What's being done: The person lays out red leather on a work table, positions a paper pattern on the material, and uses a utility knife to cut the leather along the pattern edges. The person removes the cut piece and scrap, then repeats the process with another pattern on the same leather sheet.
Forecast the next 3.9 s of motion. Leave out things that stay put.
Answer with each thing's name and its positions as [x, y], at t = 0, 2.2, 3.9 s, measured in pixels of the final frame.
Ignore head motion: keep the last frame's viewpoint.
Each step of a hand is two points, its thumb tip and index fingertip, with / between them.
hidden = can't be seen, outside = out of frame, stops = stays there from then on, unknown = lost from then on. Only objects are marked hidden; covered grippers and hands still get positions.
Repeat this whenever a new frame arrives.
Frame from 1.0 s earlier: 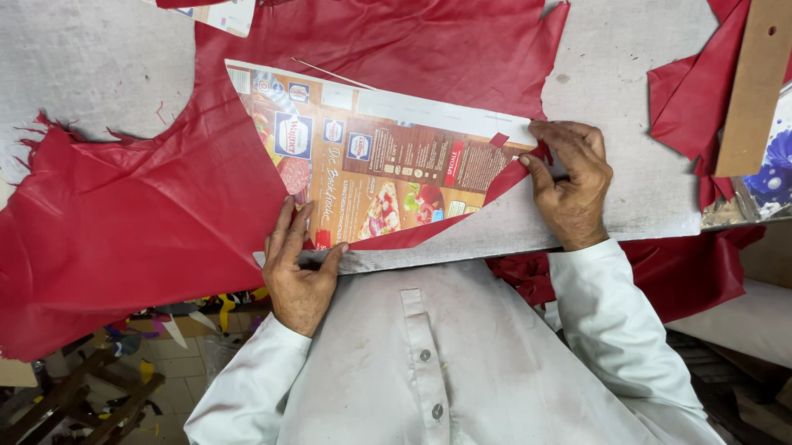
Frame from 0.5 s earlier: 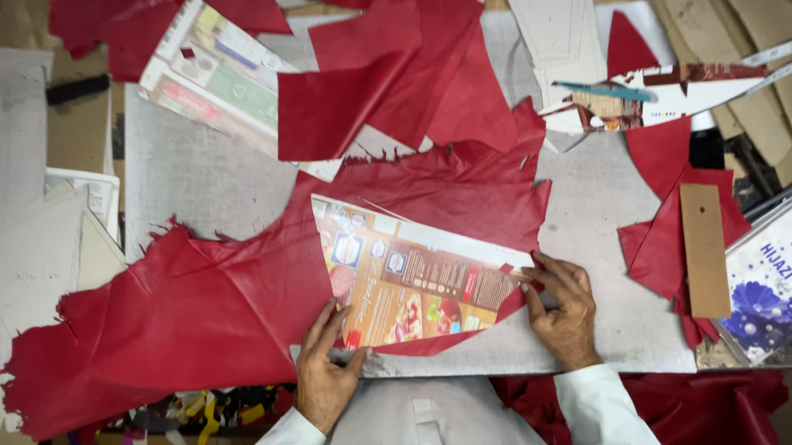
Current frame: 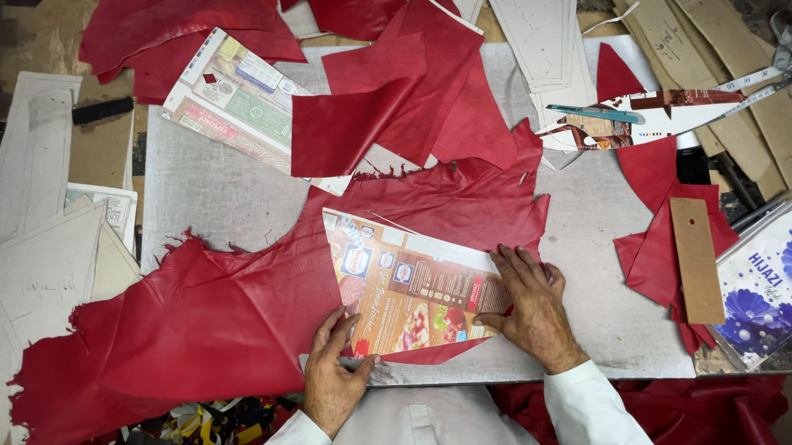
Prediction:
large brown pizza-box pattern: [408, 287] [256, 115] [296, 132]
white pattern with diamond cutout: [541, 43] hidden [585, 160]
left hand: [377, 358]/[356, 313] [226, 94]/[228, 79] [351, 308]/[330, 268]
right hand: [476, 325]/[496, 252] [478, 268]/[516, 224] [634, 157]/[635, 171]

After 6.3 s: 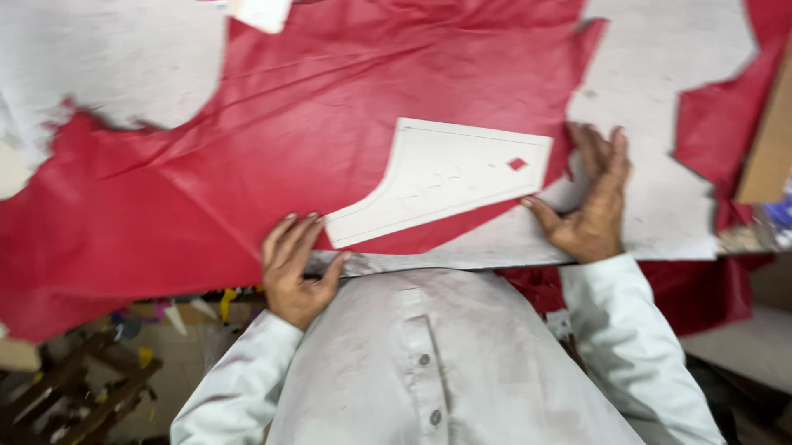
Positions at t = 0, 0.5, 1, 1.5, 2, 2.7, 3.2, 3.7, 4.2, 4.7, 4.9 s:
teal utility knife: hidden hidden hidden hidden hidden hidden hidden hidden [418, 116] [532, 136] [621, 148]
left hand: [347, 252]/[320, 220] [346, 253]/[328, 224] [345, 254]/[325, 220] [346, 251]/[330, 223] [349, 252]/[333, 228] [351, 259]/[339, 236] [444, 223]/[464, 174] [416, 208]/[469, 168] [423, 212]/[458, 183] [405, 210]/[465, 175] [417, 213]/[461, 177]
right hand: [519, 200]/[618, 137] [522, 194]/[610, 130] [521, 199]/[577, 131] [524, 197]/[568, 133] [530, 193]/[568, 135] [526, 195]/[555, 149] unknown

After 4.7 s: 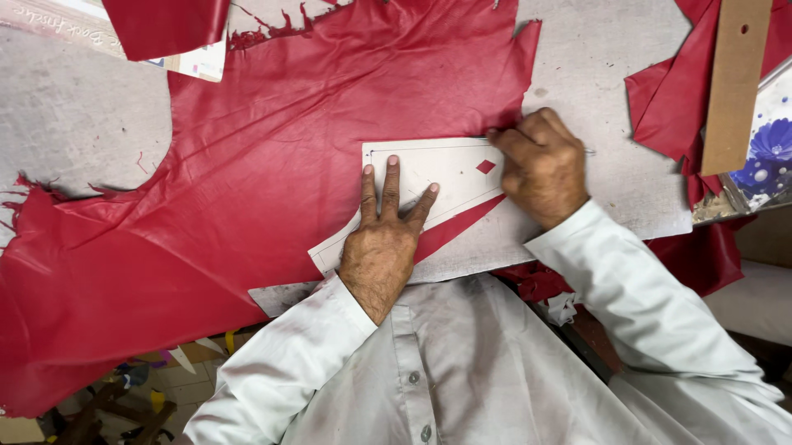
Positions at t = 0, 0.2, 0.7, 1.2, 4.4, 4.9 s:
teal utility knife: [493, 136] [579, 135] [516, 155] [538, 226] [312, 288] [300, 269]
left hand: [383, 227]/[435, 183] [395, 228]/[432, 186] [449, 182]/[497, 150] [451, 174]/[492, 148] unknown
right hand: [516, 148]/[497, 136] [592, 136]/[584, 135] [512, 163]/[521, 144] [528, 223]/[525, 203] [304, 304]/[304, 281] [306, 297]/[303, 271]

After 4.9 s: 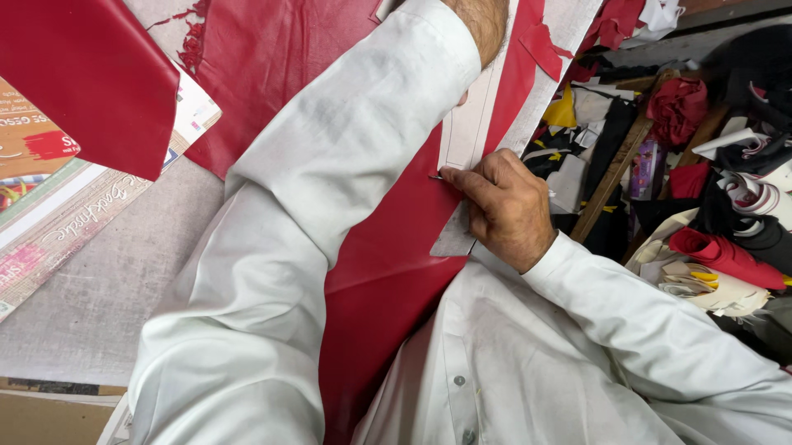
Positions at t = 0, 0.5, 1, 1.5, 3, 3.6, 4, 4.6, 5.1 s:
white pattern with diamond cutout: [476, 105] [476, 105] [476, 105] [476, 105] [476, 105] outside [171, 412] [186, 419] [186, 419]
teal utility knife: [443, 177] [556, 173] outside [505, 47] outside outside stops
right hand: [474, 191]/[449, 170] [546, 132]/[549, 112] outside outside outside outside outside outside outside

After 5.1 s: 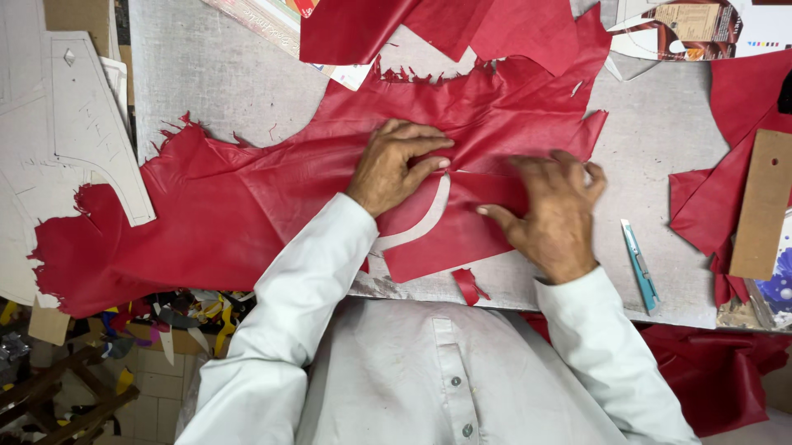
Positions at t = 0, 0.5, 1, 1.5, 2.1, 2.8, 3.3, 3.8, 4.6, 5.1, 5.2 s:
large red leather sheet: [328, 173] [328, 173] [328, 173] [334, 149] [337, 179] [335, 194] [379, 194] [398, 177] [381, 178] [374, 184] [411, 176]
curved red leather panel: [464, 229] [447, 260] [393, 65] hidden hidden hidden outside stops
left hand: [441, 169]/[444, 146] [453, 169]/[452, 145] [391, 23]/[403, 18] unknown
right hand: [491, 213]/[518, 170] [455, 290]/[459, 284] [492, 112]/[513, 99] [509, 127]/[525, 122] [570, 124]/[599, 102] [573, 126]/[599, 112] [641, 157]/[651, 160] [728, 160]/[752, 162] [485, 188]/[529, 103] [401, 257]/[386, 166] [445, 227]/[448, 134]

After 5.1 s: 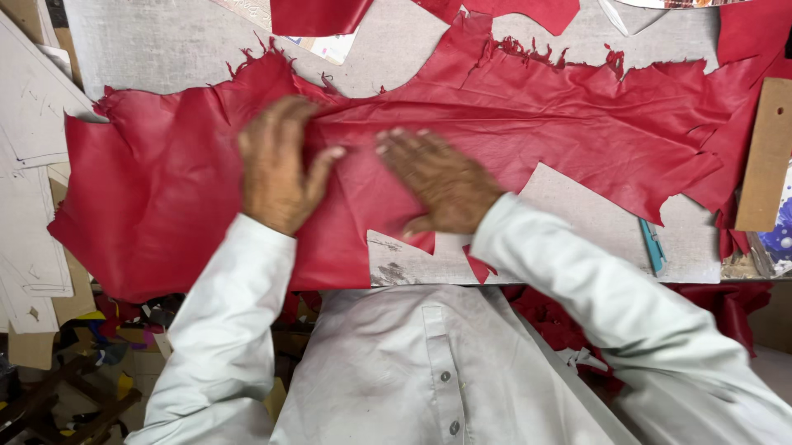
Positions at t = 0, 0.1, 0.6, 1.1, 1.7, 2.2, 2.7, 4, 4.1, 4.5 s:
large red leather sheet: [371, 167] [409, 155] [413, 160] [384, 137] [384, 137] [384, 137] [384, 137] [355, 157] [350, 156] [348, 152]
small pattern with white face and orange printed back: hidden hidden hidden hidden outside outside outside [436, 343] stops
left hand: [339, 149]/[310, 108] [396, 159]/[384, 116] [467, 48]/[465, 31] [381, 46]/[383, 42] [414, 220]/[400, 189] [421, 238]/[406, 192] [421, 230]/[399, 183] [345, 315]/[354, 309] stops
right hand: [405, 241]/[381, 146] [448, 206]/[445, 105] [463, 217]/[438, 133] [378, 287]/[337, 231] outside unknown

